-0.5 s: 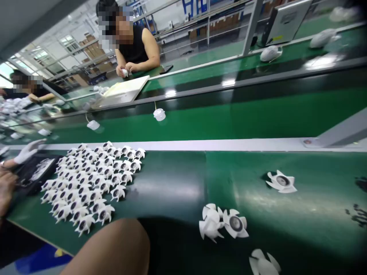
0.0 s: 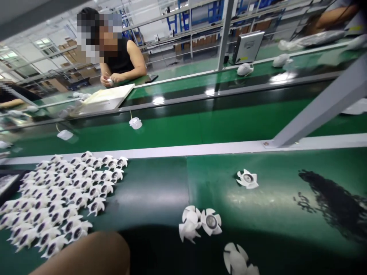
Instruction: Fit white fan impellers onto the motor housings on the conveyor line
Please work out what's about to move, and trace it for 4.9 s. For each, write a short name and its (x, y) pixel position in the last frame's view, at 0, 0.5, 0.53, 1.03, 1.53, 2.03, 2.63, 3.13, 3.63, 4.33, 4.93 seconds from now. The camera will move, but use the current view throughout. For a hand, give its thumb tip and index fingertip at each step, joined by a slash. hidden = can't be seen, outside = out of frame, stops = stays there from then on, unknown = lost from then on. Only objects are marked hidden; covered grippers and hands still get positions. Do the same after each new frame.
white fan impeller: (248, 179) (248, 179) (246, 178) (241, 178) (241, 174) (238, 176) (241, 179) hidden hidden hidden hidden
white motor housing with wire: (356, 107) (356, 107) (356, 107) (335, 107) (356, 126) (251, 169) (254, 173) (158, 119) stops
white fan impeller: (211, 222) (211, 222) (211, 222) (211, 222) (211, 222) (211, 222) (211, 222) (223, 206) (233, 190) (239, 184) (239, 183)

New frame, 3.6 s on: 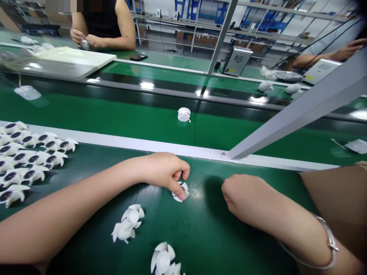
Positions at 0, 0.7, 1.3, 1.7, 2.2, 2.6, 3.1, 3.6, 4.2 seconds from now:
white fan impeller: (181, 191) (188, 187) (188, 186) (190, 186) (194, 191) (191, 191) (194, 189) (194, 188) (192, 178)
white motor housing with wire: (357, 146) (357, 146) (357, 146) (357, 146) (357, 146) (357, 146) (357, 146) (291, 132) (333, 120)
left hand: (188, 203)/(182, 183) (185, 200)/(190, 178) (183, 196)/(189, 179) (185, 196)/(190, 180) (191, 197)/(193, 187) (189, 196)/(193, 185) (189, 195)/(197, 183) (191, 198)/(199, 184) (191, 182)/(193, 175)
right hand: (238, 197)/(236, 206) (236, 195)/(230, 200) (238, 193)/(242, 205) (238, 199)/(231, 205) (201, 190)/(198, 196) (203, 188)/(200, 197) (244, 194)/(237, 198) (275, 131)/(294, 131) (304, 119)/(324, 117)

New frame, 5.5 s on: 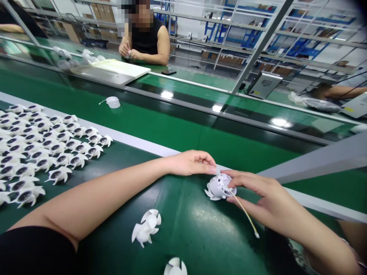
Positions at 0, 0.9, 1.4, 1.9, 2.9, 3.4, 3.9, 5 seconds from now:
white motor housing with wire: (224, 185) (229, 186) (280, 119) stops
left hand: (217, 173)/(216, 170) (214, 169)/(207, 158) (213, 165)/(206, 157) (210, 170)/(204, 164) (207, 173)/(206, 167) (206, 172)/(204, 168) (207, 173)/(205, 169) (211, 163)/(213, 165)
right hand: (230, 197)/(226, 191) (221, 189)/(218, 177) unknown

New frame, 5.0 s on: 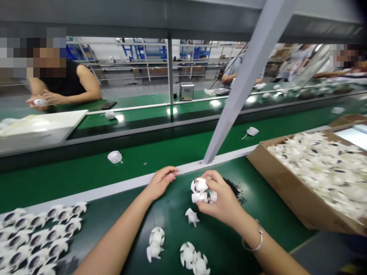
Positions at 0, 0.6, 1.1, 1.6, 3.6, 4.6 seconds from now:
handful of white fan impellers: (203, 191) (181, 199) (183, 196) (182, 194) (182, 195) (159, 213)
handful of white fan impellers: hidden hidden hidden hidden (335, 137) (180, 209)
left hand: (174, 174)/(178, 171) (179, 185)/(187, 185) (182, 188)/(185, 185) (182, 189)/(185, 185) (182, 189)/(186, 181) (178, 191)/(186, 181)
right hand: (201, 201)/(197, 188) (212, 185)/(212, 170) unknown

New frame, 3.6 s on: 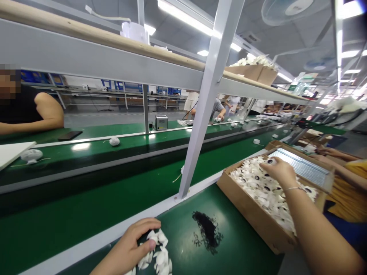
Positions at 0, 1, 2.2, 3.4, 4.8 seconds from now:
white motor housing with wire: (183, 170) (183, 170) (183, 170) (183, 170) (180, 196)
handful of white fan impellers: (156, 249) outside hidden hidden hidden
handful of white fan impellers: (270, 163) (152, 274) hidden hidden hidden
white fan impeller: hidden (137, 243) (150, 230) (144, 230) (148, 233)
left hand: (155, 240)/(161, 226) (148, 248)/(160, 228) (149, 236)/(158, 223) (146, 240)/(155, 219) (144, 222)/(147, 207)
right hand: (261, 162)/(270, 158) outside/(135, 256) (195, 240)/(196, 247) (152, 228)/(152, 233) (158, 214)/(158, 198)

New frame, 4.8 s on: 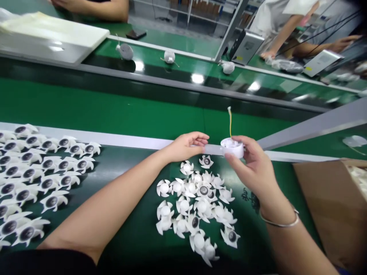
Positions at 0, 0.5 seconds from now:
white motor housing with wire: (232, 147) (208, 163)
right hand: (228, 154)/(235, 138) (213, 169)/(211, 161)

